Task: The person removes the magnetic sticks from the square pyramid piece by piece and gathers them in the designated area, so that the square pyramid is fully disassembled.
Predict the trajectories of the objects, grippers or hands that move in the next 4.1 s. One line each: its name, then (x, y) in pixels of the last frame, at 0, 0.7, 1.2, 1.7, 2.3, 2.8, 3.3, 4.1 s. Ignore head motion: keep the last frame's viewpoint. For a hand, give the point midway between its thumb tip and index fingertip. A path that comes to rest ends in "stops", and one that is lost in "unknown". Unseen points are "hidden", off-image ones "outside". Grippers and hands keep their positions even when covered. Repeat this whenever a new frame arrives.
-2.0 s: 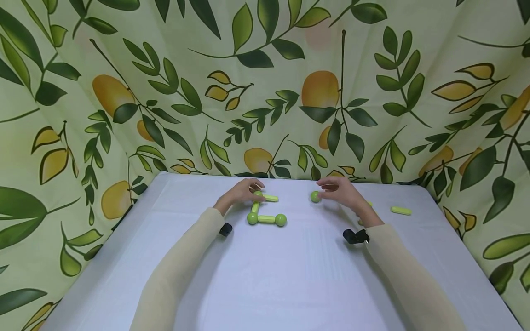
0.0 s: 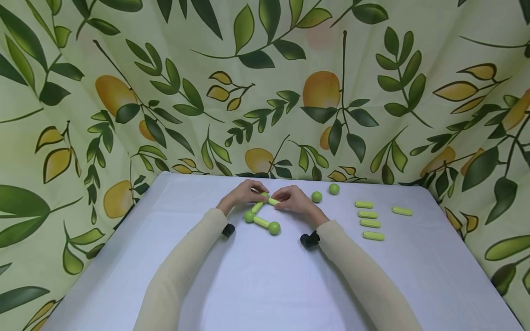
light green magnetic stick: (273, 201) (276, 203) (286, 201) (299, 201) (342, 203) (383, 216) (400, 221) (404, 222)
right hand: (275, 204) (277, 204) (288, 203) (302, 204) (345, 206) (387, 219) (404, 224) (408, 211)

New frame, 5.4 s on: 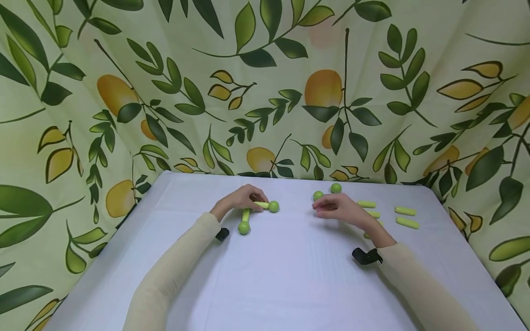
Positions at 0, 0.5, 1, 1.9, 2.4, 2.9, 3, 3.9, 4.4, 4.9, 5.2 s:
green magnetic ball: (273, 207) (273, 206) (273, 205) (289, 206) (308, 208) (326, 205) (331, 203) (336, 198) stops
right hand: (319, 213) (284, 208) (271, 209) (289, 208) (308, 209) (328, 206) (333, 204) (339, 198) (338, 199) (339, 197) (345, 193)

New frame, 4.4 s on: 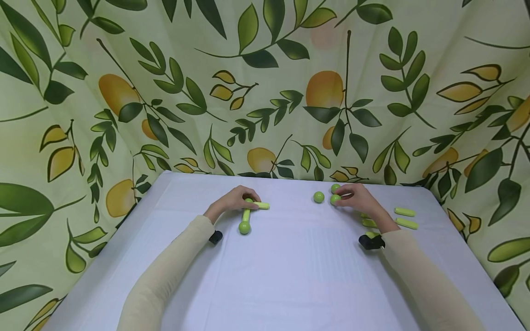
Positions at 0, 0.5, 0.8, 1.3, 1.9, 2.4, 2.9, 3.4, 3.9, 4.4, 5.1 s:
light green magnetic stick: (261, 205) (261, 205) (261, 205) (261, 205) (261, 205) (260, 205) (260, 205) (260, 206) (263, 207) (284, 202) (323, 207)
right hand: (338, 200) (340, 198) (345, 194) (341, 189) (297, 198) (266, 205) (261, 208) (262, 207) (267, 207) (287, 204) (327, 209)

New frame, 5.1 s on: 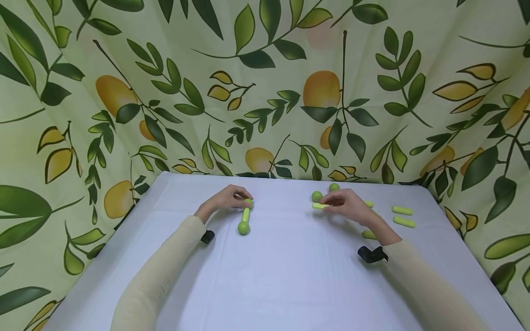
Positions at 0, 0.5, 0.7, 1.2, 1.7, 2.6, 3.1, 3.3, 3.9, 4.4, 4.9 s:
light green magnetic stick: (320, 206) (350, 209) (363, 212) (391, 221) (405, 230) stops
green magnetic ball: (248, 202) (248, 203) (249, 202) (249, 202) (249, 202) (249, 203) (249, 202) (249, 202) (250, 203) (254, 205) (259, 211)
green magnetic ball: (243, 228) (243, 228) (243, 228) (243, 228) (243, 228) (243, 228) (243, 228) (243, 228) (242, 228) (230, 220) (231, 215)
right hand: (325, 208) (355, 212) (368, 215) (399, 224) (411, 234) (414, 222) (380, 211) (367, 208) (347, 207) (341, 207) (320, 207)

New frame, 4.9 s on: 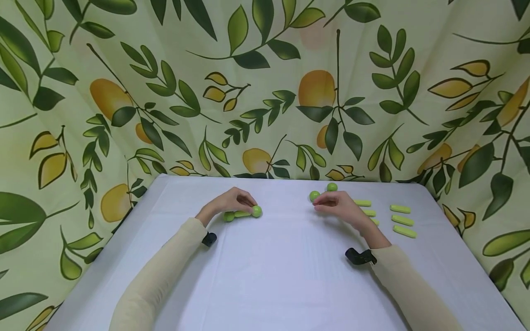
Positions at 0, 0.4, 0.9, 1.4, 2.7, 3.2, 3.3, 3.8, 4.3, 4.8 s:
green magnetic ball: (257, 211) (257, 214) (254, 215) (253, 213) (285, 210) (304, 209) (308, 209) (329, 208) stops
left hand: (256, 210) (256, 213) (243, 216) (242, 216) (238, 214) (230, 215) stops
right hand: (317, 207) (292, 209) (265, 211) (249, 218) (283, 213) (303, 211) (307, 211) (329, 210) (337, 209) (334, 210)

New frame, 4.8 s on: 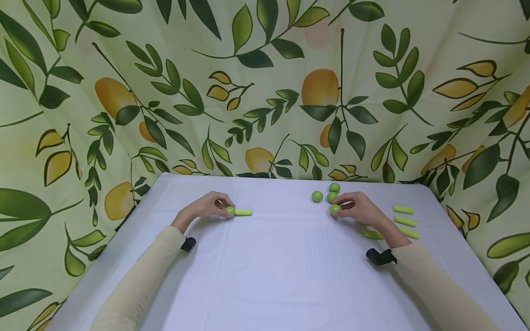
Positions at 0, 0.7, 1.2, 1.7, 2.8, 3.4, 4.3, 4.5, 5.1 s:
light green magnetic stick: (243, 212) (244, 212) (243, 211) (244, 212) (243, 211) (242, 212) (248, 213) (254, 210) (281, 213)
right hand: (337, 210) (337, 210) (326, 200) (284, 208) (245, 213) (243, 214) (250, 214) (257, 213) (284, 216)

